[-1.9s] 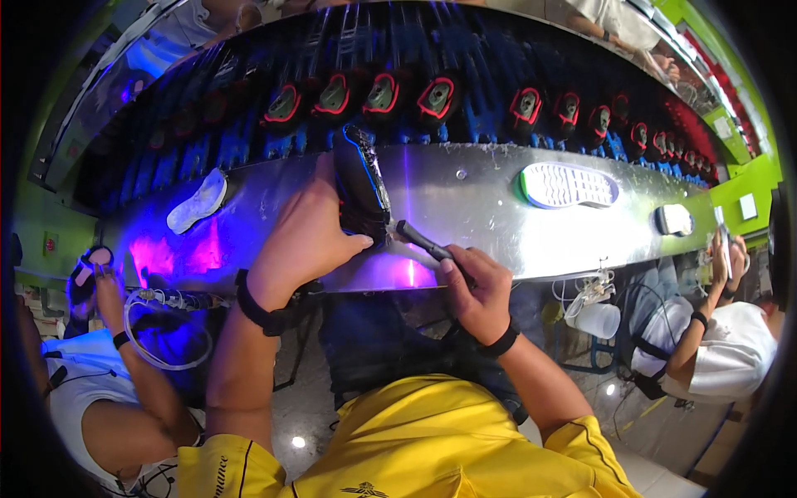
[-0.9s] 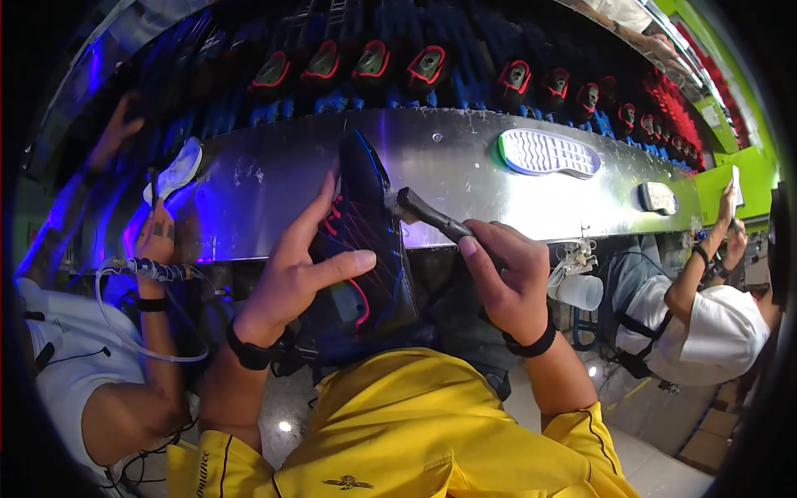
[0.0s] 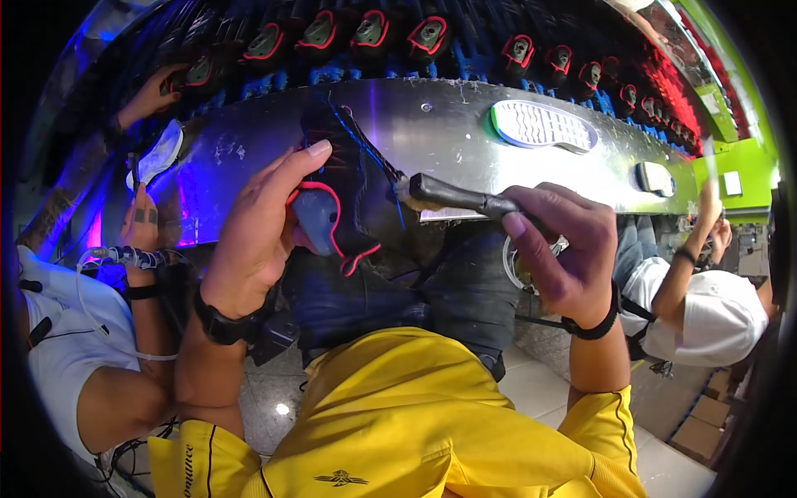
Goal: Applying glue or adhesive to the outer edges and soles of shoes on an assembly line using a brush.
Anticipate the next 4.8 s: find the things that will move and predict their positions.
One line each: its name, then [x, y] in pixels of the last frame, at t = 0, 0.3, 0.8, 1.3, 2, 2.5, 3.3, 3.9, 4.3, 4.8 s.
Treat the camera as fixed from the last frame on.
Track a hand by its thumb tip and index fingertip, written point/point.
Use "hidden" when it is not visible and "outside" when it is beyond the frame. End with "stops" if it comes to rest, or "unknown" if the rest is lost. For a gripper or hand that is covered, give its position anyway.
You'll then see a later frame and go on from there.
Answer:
black-handled glue brush: [458, 198] [474, 166] [477, 155] [475, 186] [543, 167] [542, 187] [520, 178] [401, 175] [356, 186] [351, 201]
black shoe with red trim: [349, 193] [369, 183] [357, 185] [364, 199] [470, 112] [497, 41] [473, 35] stops
black shoe with red trim: [428, 36] [428, 36] [428, 36] [428, 36] [428, 36] [413, 33] [395, 31] [273, 201] [270, 246] [272, 247]
left hand: [314, 147]/[331, 142] [310, 150]/[357, 175] [323, 188]/[382, 214] [334, 198]/[393, 242] [453, 92]/[467, 82] [515, 46]/[503, 36] [374, 25]/[381, 19] [312, 221]/[274, 156] [313, 257]/[281, 224] [311, 260]/[278, 229]
right hand: [510, 224]/[508, 201] [534, 189]/[531, 157] [524, 176]/[520, 146] [503, 202]/[497, 181] [552, 193]/[552, 183] [549, 212]/[550, 205] [528, 211]/[528, 203] [424, 202]/[422, 204] [377, 203]/[378, 205] [374, 224]/[376, 219]

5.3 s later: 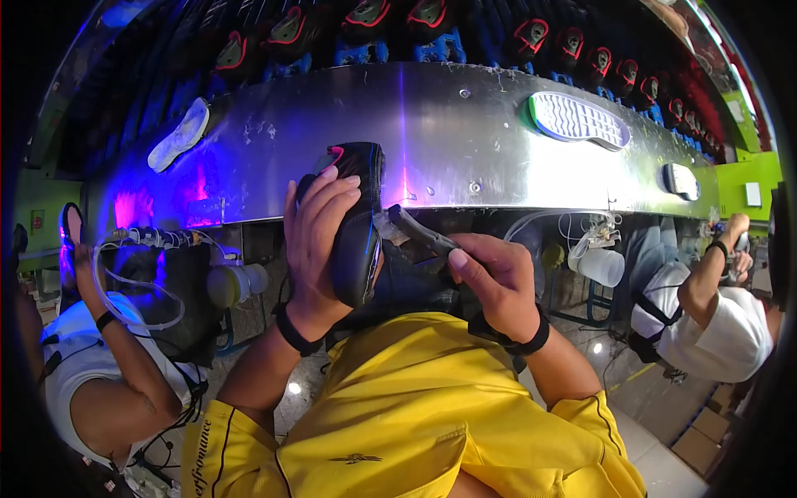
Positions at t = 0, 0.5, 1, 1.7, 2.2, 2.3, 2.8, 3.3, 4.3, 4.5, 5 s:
black-handled glue brush: [421, 234] [468, 239] [482, 158] [417, 146] [436, 142] [436, 144] [456, 159] [464, 206] [513, 128] [511, 132] [522, 161]
black shoe with red trim: [354, 224] [387, 196] [402, 138] [347, 94] [358, 157] [370, 167] [384, 181] [365, 156] [392, 153] [386, 160] [401, 168]
left hand: [375, 235]/[353, 193] [399, 201]/[382, 140] [386, 168]/[388, 97] [352, 145]/[339, 74] [354, 166]/[326, 101] [360, 178]/[334, 111] [374, 201]/[353, 127] [350, 144]/[337, 93] [352, 144]/[404, 168] [367, 161]/[415, 187] [374, 158]/[433, 191]
right hand: [447, 255]/[441, 251] [492, 269]/[487, 250] [514, 187]/[509, 163] [439, 166]/[440, 152] [459, 170]/[458, 160] [461, 172]/[460, 162] [488, 184]/[488, 170] [501, 224]/[496, 208] [557, 149]/[557, 126] [551, 154]/[549, 129] [546, 178]/[543, 160]

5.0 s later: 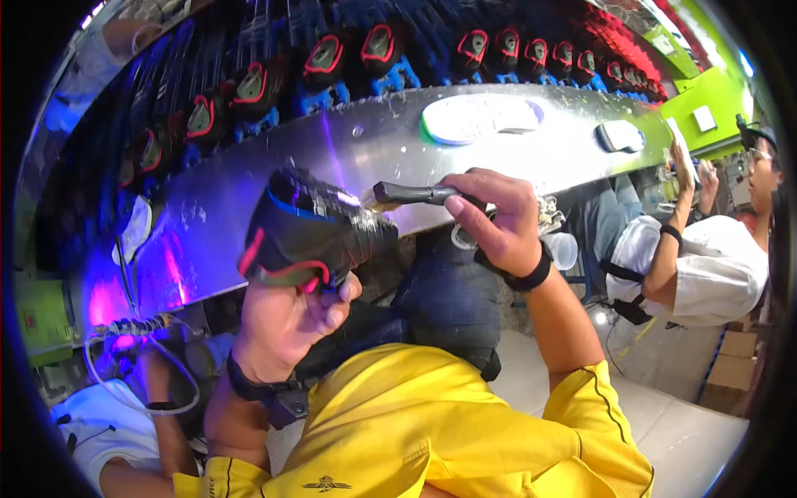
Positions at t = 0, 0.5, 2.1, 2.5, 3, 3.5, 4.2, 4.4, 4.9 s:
black-handled glue brush: [417, 195] [495, 153] [406, 195] [321, 209] [306, 242] [304, 271] [336, 286] [347, 258] [306, 197]
black shoe with red trim: [311, 233] [416, 110] [366, 47] stops
black shoe with red trim: [379, 46] [379, 46] [236, 157] [257, 277] [263, 288] [262, 288] [274, 262] [288, 240] [255, 195]
left hand: [281, 235]/[340, 249] [392, 95]/[404, 77] [273, 190]/[230, 131] [274, 284]/[230, 249] [277, 293]/[238, 272] [275, 292]/[237, 270] [282, 262]/[244, 225] [278, 252]/[249, 205] [258, 227]/[231, 175]
right hand: [445, 205]/[441, 186] [513, 181]/[504, 177] [425, 221]/[424, 210] [340, 227]/[344, 228] [326, 259]/[327, 259] [328, 283]/[329, 282] [360, 307]/[354, 288] [375, 282]/[370, 258] [328, 215]/[324, 194]

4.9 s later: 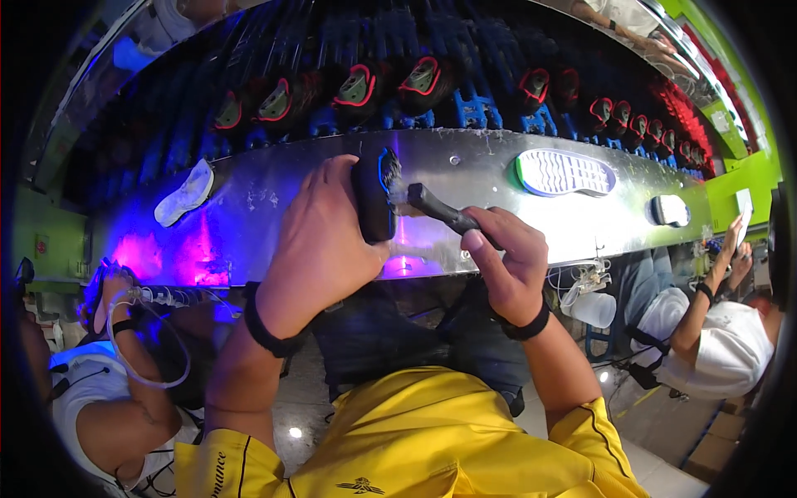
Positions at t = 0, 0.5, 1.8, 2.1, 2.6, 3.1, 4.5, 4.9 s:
black-handled glue brush: [443, 213] [411, 220] [462, 250] [469, 268] [501, 254] [511, 235] [525, 217] [522, 234]
black shoe with red trim: [376, 193] [352, 159] [403, 265] [398, 252] [410, 235] [428, 229] [430, 249] [430, 246]
left hand: [370, 227]/[360, 163] [350, 214]/[335, 146] [398, 278]/[371, 195] [385, 246]/[363, 175] [381, 195]/[383, 173] [391, 189]/[394, 173] [391, 247]/[446, 283] [390, 240]/[444, 274]
right hand: [465, 238]/[461, 215] [434, 240]/[435, 224] [490, 272]/[489, 257] [500, 287]/[496, 274] [538, 274]/[536, 254] [549, 254]/[547, 237] [557, 236]/[550, 208] [548, 247]/[545, 229]

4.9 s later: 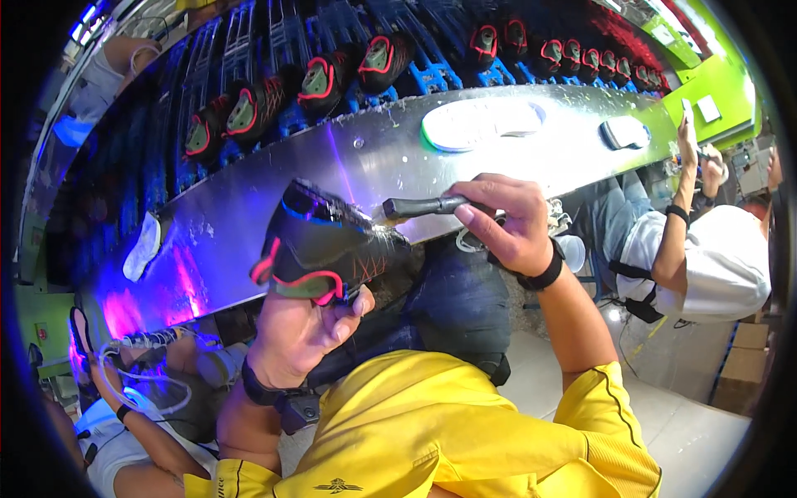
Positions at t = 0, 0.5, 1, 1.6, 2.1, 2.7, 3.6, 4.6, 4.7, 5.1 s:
black-handled glue brush: [425, 207] [474, 167] [512, 173] [492, 179] [390, 209] [314, 233] [320, 296] [350, 249] [348, 244] [293, 201]
black shoe with red trim: [324, 245] [439, 130] [449, 46] [391, 55] stops
black shoe with red trim: [379, 57] [379, 57] [348, 68] [308, 85] [241, 187] [277, 301] [276, 303] [303, 233] [301, 230] [259, 205]
left hand: [296, 246]/[353, 267] [367, 136]/[400, 115] [458, 52]/[445, 29] [326, 61]/[320, 52] [270, 225]/[234, 168] [291, 308]/[251, 286] [290, 310]/[249, 288] [284, 264]/[257, 208] [282, 262]/[255, 205] [258, 232]/[242, 193]
right hand: [457, 213]/[452, 194] [490, 198]/[490, 184] [523, 194]/[517, 188] [504, 203]/[500, 194] [411, 234]/[414, 219] [335, 246]/[339, 245] [343, 310]/[342, 304] [384, 273]/[379, 248] [382, 266]/[376, 242] [319, 224]/[316, 201]

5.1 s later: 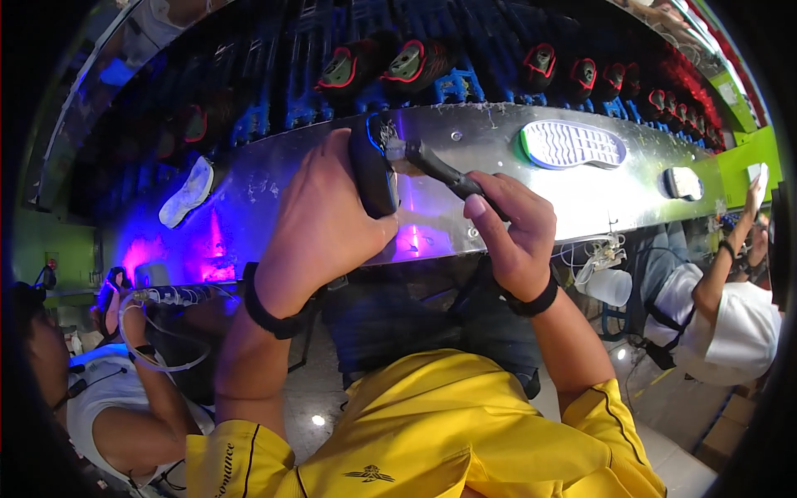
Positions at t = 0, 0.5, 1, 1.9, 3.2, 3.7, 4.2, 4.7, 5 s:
black-handled glue brush: [441, 172] [415, 176] [421, 203] [467, 212] [511, 208] [515, 187] [517, 177] [516, 201] [558, 174]
black shoe with red trim: [374, 166] [356, 146] [342, 147] [401, 244] [407, 212] [411, 207] [404, 215] [409, 220] [436, 229]
left hand: [377, 194]/[370, 146] [370, 193]/[361, 146] [352, 200]/[326, 120] [408, 275]/[378, 184] [362, 168]/[395, 196] [354, 183]/[405, 205] [377, 219]/[426, 244] [390, 223]/[443, 254] [385, 203]/[435, 217]
right hand: [468, 204]/[465, 178] [433, 201]/[431, 187] [441, 225]/[441, 213] [494, 240]/[492, 224] [559, 224]/[556, 200] [564, 208]/[564, 182] [558, 200]/[557, 172] [546, 215]/[542, 194] [558, 241]/[568, 189]

